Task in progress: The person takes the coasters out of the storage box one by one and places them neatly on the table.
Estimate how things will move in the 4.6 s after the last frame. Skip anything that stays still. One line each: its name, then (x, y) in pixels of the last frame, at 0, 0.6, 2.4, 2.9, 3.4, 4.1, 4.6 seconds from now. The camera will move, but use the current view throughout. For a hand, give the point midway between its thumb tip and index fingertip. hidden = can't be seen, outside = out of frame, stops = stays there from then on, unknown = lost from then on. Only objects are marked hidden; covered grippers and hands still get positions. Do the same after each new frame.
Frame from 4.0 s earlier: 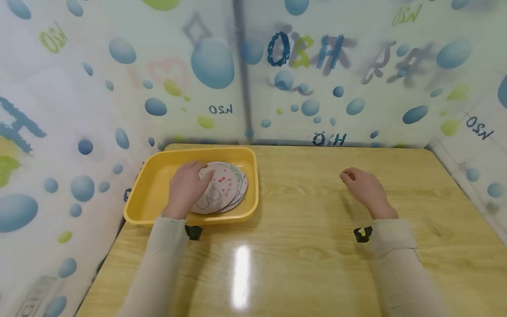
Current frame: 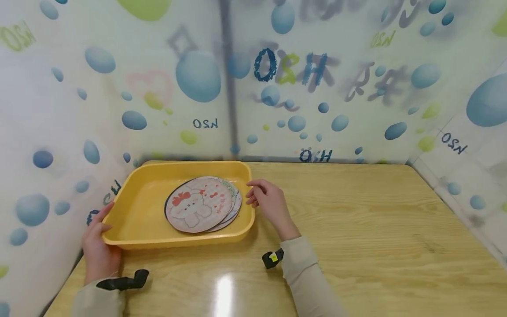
right hand: (246, 186) (223, 197) (223, 214) (222, 215) (222, 218) (223, 220) (218, 210)

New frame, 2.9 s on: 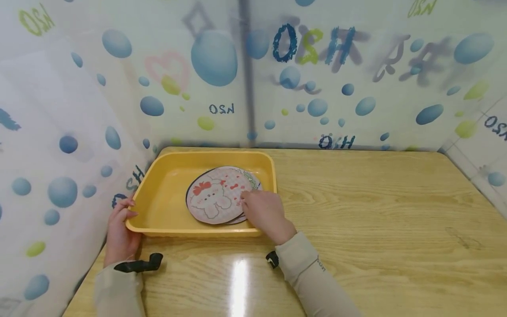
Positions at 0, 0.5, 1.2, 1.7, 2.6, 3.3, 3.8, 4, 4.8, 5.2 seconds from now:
right hand: (239, 204) (239, 207) (240, 209) (235, 198) (230, 200) (233, 202) (233, 198) (234, 201) (235, 205) (232, 207)

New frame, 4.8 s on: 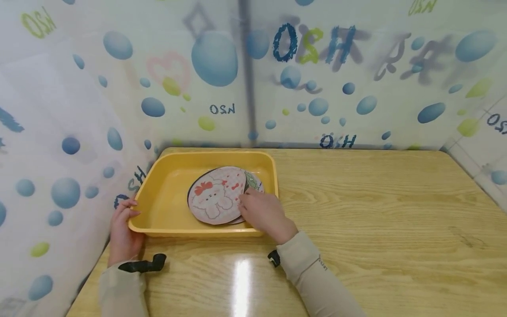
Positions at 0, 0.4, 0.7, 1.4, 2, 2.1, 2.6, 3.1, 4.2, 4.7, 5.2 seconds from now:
pink round coaster with red-bow bunny: (218, 195) (218, 195) (218, 195) (221, 196) (222, 197) (222, 197) (222, 198) (222, 197) (226, 197) (234, 191) (243, 185)
right hand: (236, 205) (233, 206) (236, 205) (238, 195) (241, 185) (240, 183) (235, 191) (242, 199) (239, 192) (245, 185) (255, 180)

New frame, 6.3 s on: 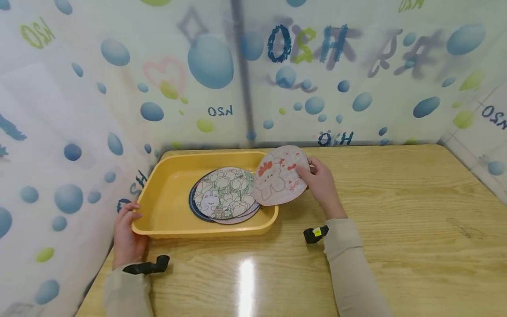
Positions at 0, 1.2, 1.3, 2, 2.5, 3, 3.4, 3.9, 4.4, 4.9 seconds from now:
pink round coaster with red-bow bunny: (280, 175) (285, 177) (285, 177) (286, 178) (303, 171) (326, 161) (350, 157) (379, 155) (402, 155) (417, 159)
right hand: (293, 166) (304, 173) (304, 174) (308, 176) (325, 172) (349, 167) (370, 167) (397, 170) (412, 172) (417, 175)

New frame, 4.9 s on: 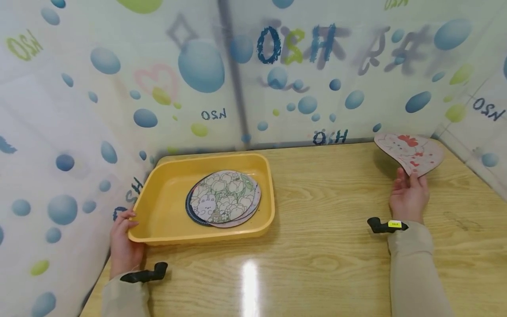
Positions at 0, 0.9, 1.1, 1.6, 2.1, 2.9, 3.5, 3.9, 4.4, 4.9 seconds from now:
pink round coaster with red-bow bunny: (410, 154) (420, 156) (421, 157) (424, 161) (421, 164) (419, 166) (418, 171) stops
right hand: (411, 170) (419, 173) (420, 173) (422, 174) (419, 174) (416, 171) (405, 170) (389, 159) (373, 148) (348, 146)

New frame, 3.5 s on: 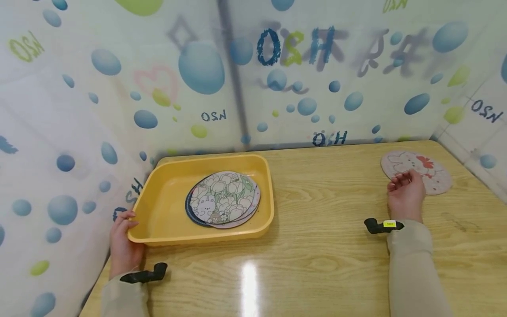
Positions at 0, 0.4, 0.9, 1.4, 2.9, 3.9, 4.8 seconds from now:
right hand: (404, 171) (388, 160) (372, 149) (346, 147) (263, 188) (245, 216) (251, 223)

